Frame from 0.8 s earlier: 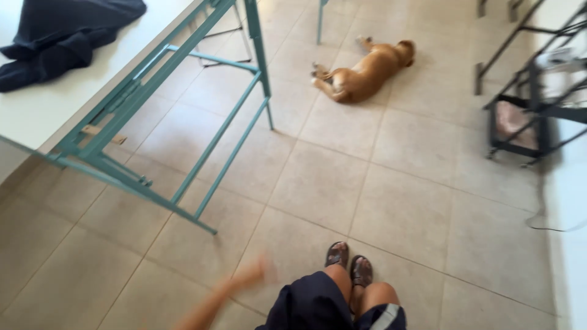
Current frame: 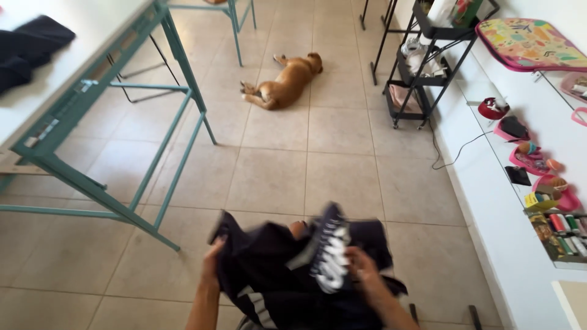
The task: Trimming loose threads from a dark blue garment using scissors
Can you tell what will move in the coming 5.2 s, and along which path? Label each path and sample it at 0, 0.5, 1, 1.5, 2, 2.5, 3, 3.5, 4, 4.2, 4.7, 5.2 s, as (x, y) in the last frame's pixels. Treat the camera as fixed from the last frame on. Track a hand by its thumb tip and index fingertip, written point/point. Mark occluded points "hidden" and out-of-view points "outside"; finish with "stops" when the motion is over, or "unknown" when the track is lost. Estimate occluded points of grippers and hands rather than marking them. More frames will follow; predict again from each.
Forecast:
dark blue garment with white lettering: (301, 273) (269, 276) outside (329, 311) (316, 316) outside outside outside (294, 317) (297, 321) stops
small metal scissors: hidden hidden (411, 279) (440, 308) (422, 286) outside outside outside outside outside outside outside
left hand: (225, 238)/(226, 233) (229, 239)/(228, 206) (325, 289)/(339, 291) (256, 262)/(315, 208) (335, 275)/(348, 274) outside outside outside outside outside outside outside
right hand: (354, 265)/(346, 245) (364, 267)/(356, 244) (388, 291)/(399, 259) (398, 309)/(411, 303) (385, 306)/(379, 268) outside/(420, 307) outside outside outside outside outside outside

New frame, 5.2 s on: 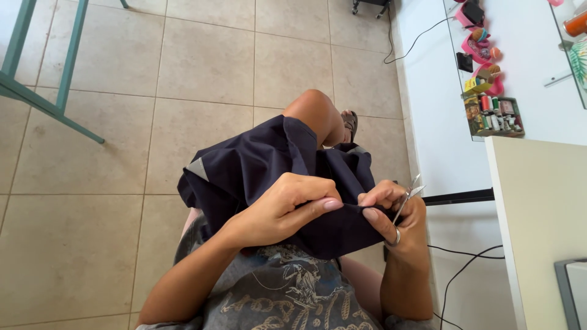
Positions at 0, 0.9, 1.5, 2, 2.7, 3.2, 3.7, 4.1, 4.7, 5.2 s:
dark blue garment with white lettering: (280, 172) (283, 165) (283, 167) (279, 171) (278, 175) (278, 169) (273, 152) (266, 135) (272, 126) (279, 124)
small metal scissors: (406, 200) (398, 259) (392, 262) (388, 256) (374, 237) (379, 230) (362, 208) (327, 202) (369, 146) (379, 131)
left hand: (337, 200)/(338, 216) (343, 208)/(345, 205) (354, 225)/(345, 203) (341, 230)/(331, 218) (333, 223)/(314, 226) (322, 211)/(320, 207) (333, 186)/(322, 164) (314, 144)/(316, 136) (324, 145)/(323, 132) (333, 148)/(325, 141)
right hand: (363, 211)/(365, 208) (359, 208)/(360, 216) (357, 212)/(361, 221) (349, 218)/(346, 220) (337, 221)/(334, 220) (341, 204)/(341, 203) (333, 187)/(348, 179) (305, 186)/(309, 174) (338, 134)/(344, 130) (343, 130)/(366, 130)

